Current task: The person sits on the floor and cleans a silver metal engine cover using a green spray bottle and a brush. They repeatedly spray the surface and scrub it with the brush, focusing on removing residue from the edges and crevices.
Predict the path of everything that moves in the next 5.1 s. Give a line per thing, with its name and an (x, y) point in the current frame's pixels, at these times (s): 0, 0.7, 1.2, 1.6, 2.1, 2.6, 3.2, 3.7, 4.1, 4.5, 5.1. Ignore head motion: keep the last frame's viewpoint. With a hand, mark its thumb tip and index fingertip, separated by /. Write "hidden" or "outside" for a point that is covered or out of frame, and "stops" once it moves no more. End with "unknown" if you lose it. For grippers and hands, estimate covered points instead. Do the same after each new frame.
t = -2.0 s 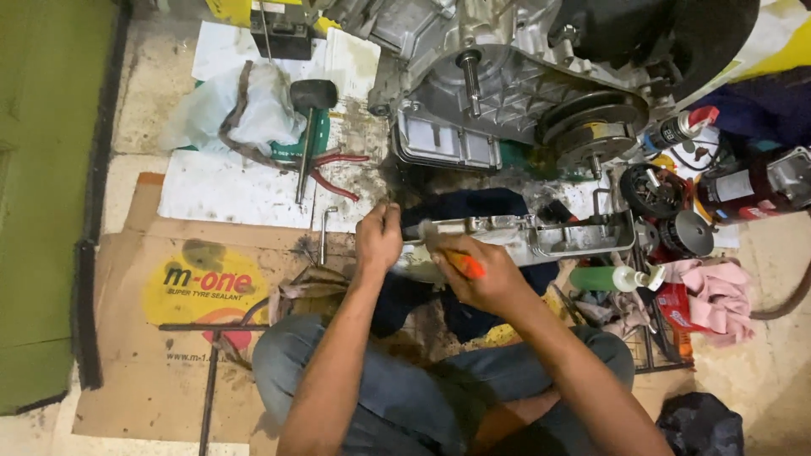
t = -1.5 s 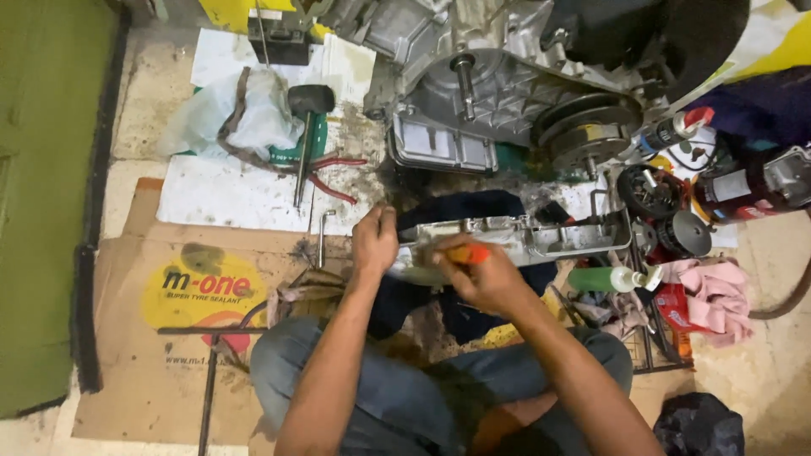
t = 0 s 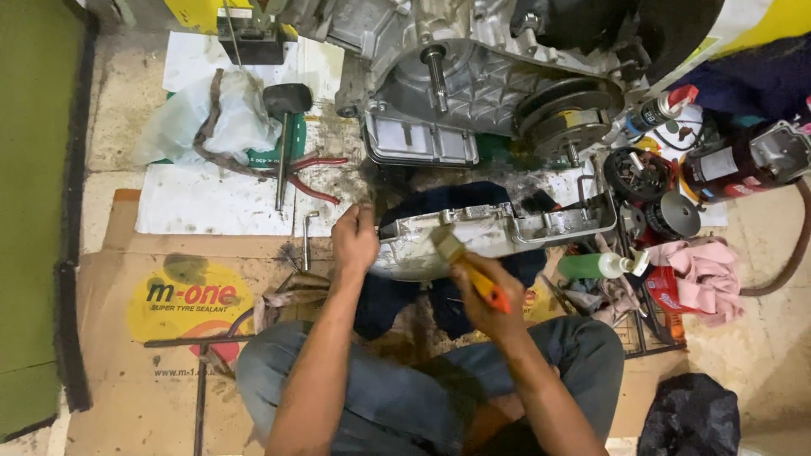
silver metal engine cover: (482, 236) (474, 251) (459, 238) (480, 233) (473, 235) (467, 234) (477, 243) (454, 242) (478, 239) stops
orange-handled flat paintbrush: (471, 270) (417, 206) (469, 236) (490, 252) (494, 236) (495, 235) (492, 184) (470, 247) (491, 267) (490, 257) (524, 258)
right hand: (454, 269)/(461, 257) (415, 220)/(434, 210) (446, 249)/(455, 237) (468, 248)/(474, 243) (476, 229)/(488, 228) (474, 231)/(481, 225) (467, 201)/(483, 202) (454, 256)/(474, 245) (465, 272)/(471, 260) (472, 251)/(478, 246) (522, 245)/(523, 251)

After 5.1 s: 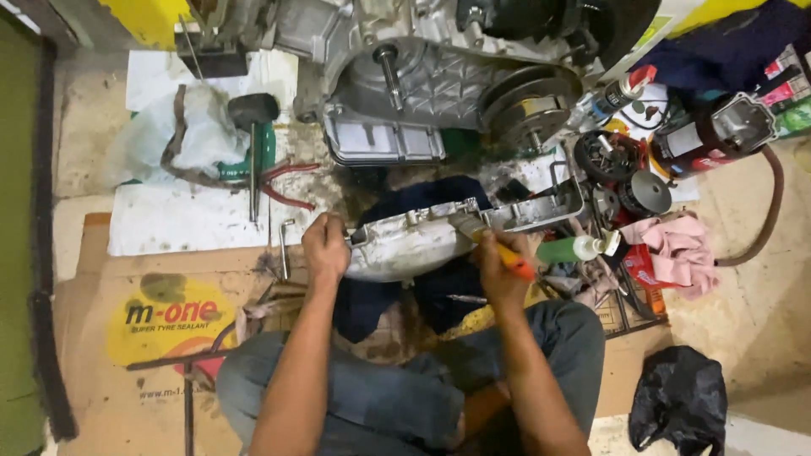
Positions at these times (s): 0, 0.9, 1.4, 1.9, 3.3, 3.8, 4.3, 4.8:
orange-handled flat paintbrush: (494, 247) (487, 249) (499, 243) (501, 261) (515, 200) (501, 206) (474, 316) (456, 274)
left hand: (332, 219)/(340, 233) (328, 218)/(343, 232) (333, 220)/(340, 234) (330, 217)/(340, 231) (330, 220)/(336, 241) (329, 220)/(337, 238) (327, 214)/(336, 228) (315, 211)/(324, 227)
right hand: (491, 234)/(494, 240) (463, 242)/(469, 236) (479, 227)/(485, 225) (478, 258)/(483, 250) (490, 203)/(499, 223) (479, 207)/(492, 221) (467, 318)/(463, 306) (510, 291)/(510, 269)

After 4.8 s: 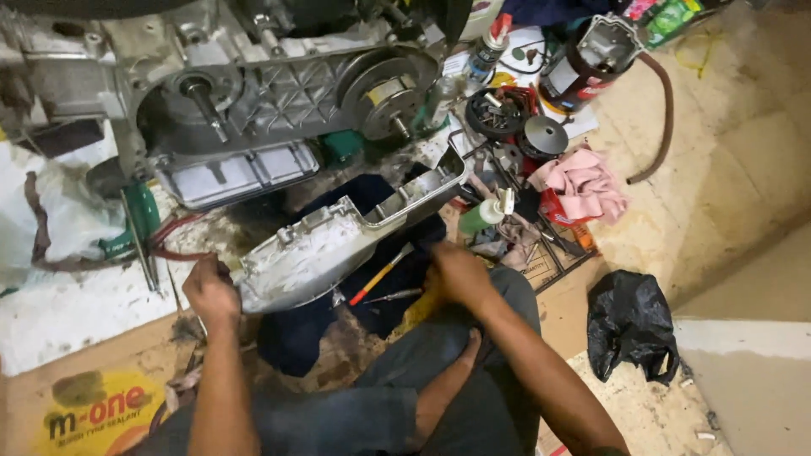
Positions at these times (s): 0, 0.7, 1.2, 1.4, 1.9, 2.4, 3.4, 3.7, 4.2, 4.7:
silver metal engine cover: (345, 238) (341, 238) (337, 237) (341, 238) (344, 236) (345, 238) (308, 252) (295, 267) (303, 262) (308, 254)
green spray bottle: (484, 214) (485, 214) (495, 208) (496, 211) (463, 224) (482, 177) (466, 200) stops
black round brush with red collar: (399, 179) (399, 179) (399, 179) (399, 179) (399, 179) (399, 179) (399, 179) (500, 146) (493, 239) (415, 267)
left hand: (206, 260)/(223, 273) (203, 272)/(221, 282) (202, 271)/(221, 278) (205, 270)/(222, 280) (207, 273)/(223, 283) (206, 270)/(224, 283) (167, 285)/(173, 286) (155, 293)/(160, 291) (160, 288)/(172, 295) (167, 279)/(174, 289)
right hand: (435, 274)/(431, 252) (442, 217)/(446, 203) (455, 233)/(458, 221) (485, 231)/(516, 195) (456, 249)/(468, 221) (468, 193)/(492, 173) (481, 217)/(479, 194) (512, 189)/(516, 190) (530, 260)/(521, 242) (505, 165)/(508, 158)

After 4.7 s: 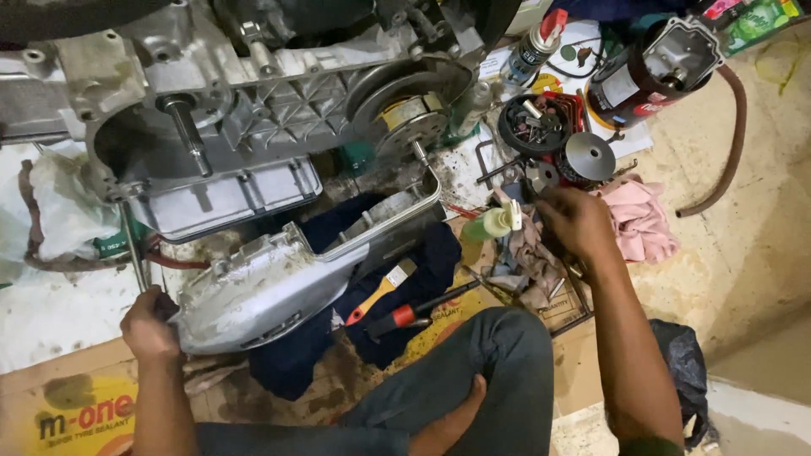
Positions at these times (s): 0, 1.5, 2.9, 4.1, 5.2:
silver metal engine cover: (310, 269) (343, 271) (330, 284) (326, 287) (321, 292)
thin wire brush: hidden (347, 298) (310, 292) (302, 293) (310, 300)
left hand: (158, 291)/(165, 303) (197, 305)/(212, 317) (293, 297)/(259, 277) (280, 295)/(258, 270) (281, 300)/(251, 279)
right hand: (536, 205)/(540, 195) (371, 337)/(359, 304) (322, 330)/(317, 298) (320, 329)/(304, 300) (326, 340)/(309, 313)

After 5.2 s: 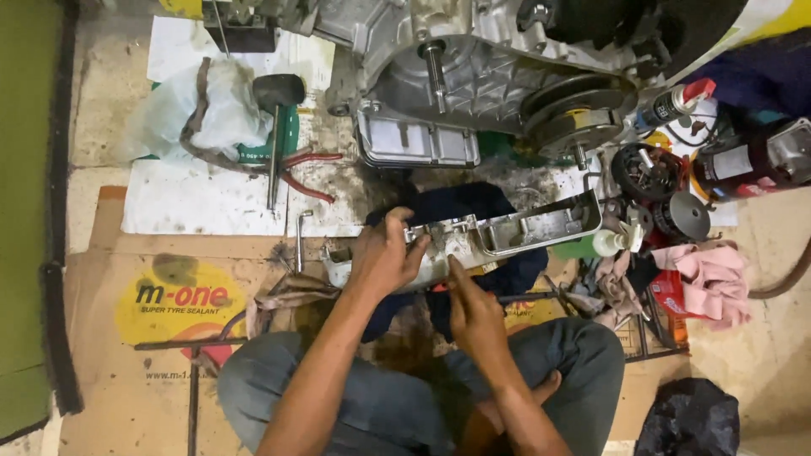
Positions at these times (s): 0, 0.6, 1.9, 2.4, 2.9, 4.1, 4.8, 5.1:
thin wire brush: (447, 250) (461, 248) (472, 218) (480, 249) (477, 255) (471, 212) (495, 212) (490, 223)
left hand: (426, 241)/(409, 214) (424, 241)/(407, 212) (458, 239)/(447, 215) (463, 233)/(442, 208) (453, 228)/(447, 200) (439, 223)/(442, 200) stops
right hand: (451, 289)/(444, 260) (458, 282)/(462, 257) (475, 254)/(473, 225) (477, 295)/(483, 263) (490, 308)/(488, 277) (478, 212)/(485, 203) (490, 219)/(491, 213) (488, 230)/(493, 223)

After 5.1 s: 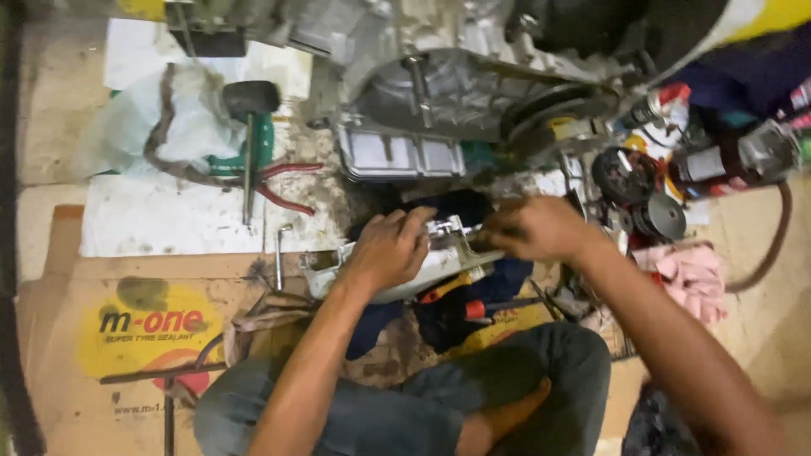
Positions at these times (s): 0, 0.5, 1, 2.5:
thin wire brush: (479, 236) (560, 296) hidden hidden
left hand: (427, 239)/(428, 213) (427, 249)/(429, 224) (431, 248)/(433, 224) (421, 226)/(419, 199)
right hand: (478, 243)/(481, 234) (580, 275)/(579, 270) (491, 301)/(490, 294) (536, 304)/(543, 276)

